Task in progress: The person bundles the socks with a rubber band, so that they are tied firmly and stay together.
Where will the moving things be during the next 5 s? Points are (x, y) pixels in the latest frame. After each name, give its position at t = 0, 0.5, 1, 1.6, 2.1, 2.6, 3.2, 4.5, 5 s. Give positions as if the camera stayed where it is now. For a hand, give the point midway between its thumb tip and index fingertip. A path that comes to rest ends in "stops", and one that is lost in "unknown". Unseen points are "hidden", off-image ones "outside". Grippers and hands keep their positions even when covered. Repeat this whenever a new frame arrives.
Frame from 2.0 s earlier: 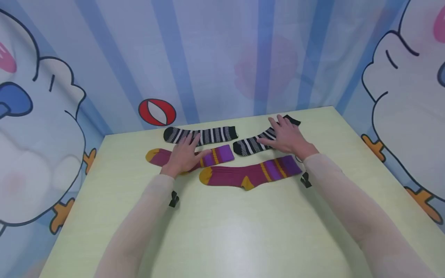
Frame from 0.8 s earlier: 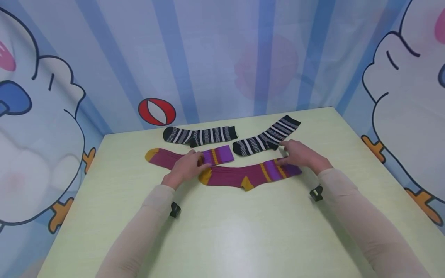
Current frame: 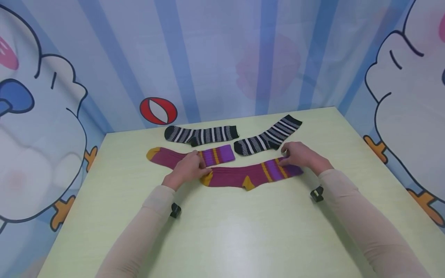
maroon sock with purple and yellow stripes: (250, 175) (250, 175) (249, 173) (247, 170) (245, 173) (235, 177) (226, 181) (224, 184) (223, 185)
left hand: (208, 170) (208, 169) (208, 164) (210, 170) (206, 172) (195, 174) (187, 178) (183, 184) (181, 183)
right hand: (275, 156) (276, 160) (277, 156) (280, 155) (279, 161) (271, 163) (263, 168) (262, 170) (260, 164)

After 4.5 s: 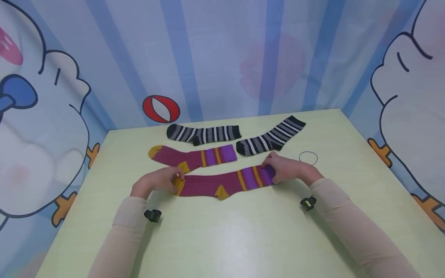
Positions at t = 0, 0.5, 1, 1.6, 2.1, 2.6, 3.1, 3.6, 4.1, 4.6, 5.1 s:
left hand: (184, 183) (183, 182) (168, 163) (160, 154) (164, 152) (166, 154) (165, 155) (165, 155) (165, 154) (166, 154) (161, 150)
right hand: (264, 171) (262, 165) (241, 155) (227, 151) (226, 151) (227, 153) (228, 153) (224, 147) stops

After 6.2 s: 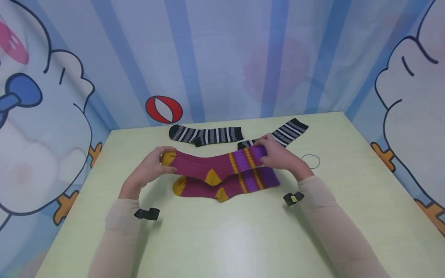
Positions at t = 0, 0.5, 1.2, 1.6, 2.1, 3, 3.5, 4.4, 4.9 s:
maroon sock with purple and yellow stripes: (215, 168) (224, 178) (224, 182) (224, 183) stops
left hand: (179, 157) (189, 167) (191, 169) (192, 172) (192, 172) (191, 175) (188, 179) (186, 177) (184, 170)
right hand: (254, 151) (264, 160) (264, 166) (264, 168) (264, 174) (266, 175) (266, 175) (261, 170) (257, 160)

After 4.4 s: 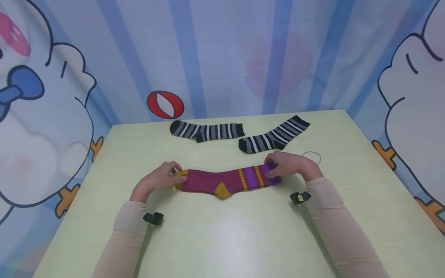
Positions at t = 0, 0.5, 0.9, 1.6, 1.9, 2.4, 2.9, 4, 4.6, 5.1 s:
black and white striped sock: (206, 133) (206, 133) (206, 133) (206, 133) (206, 133) (207, 133) (206, 133) (208, 139) (211, 143) (215, 148)
left hand: (187, 172) (185, 166) (184, 155) (179, 141) (179, 136) (181, 131) (182, 133) (179, 133) (181, 133) (183, 135)
right hand: (261, 167) (258, 156) (252, 148) (241, 134) (239, 132) (238, 130) (236, 138) (240, 131) (238, 130) (245, 132)

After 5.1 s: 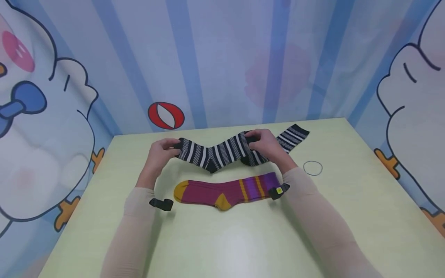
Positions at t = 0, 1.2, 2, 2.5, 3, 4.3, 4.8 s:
black and white striped sock: (215, 158) (230, 187) (227, 190) stops
left hand: (183, 145) (195, 175) (194, 179) (193, 185) (196, 187) (235, 153) (242, 152)
right hand: (245, 140) (269, 168) (269, 175) (269, 177) (270, 178) (296, 139) (296, 127)

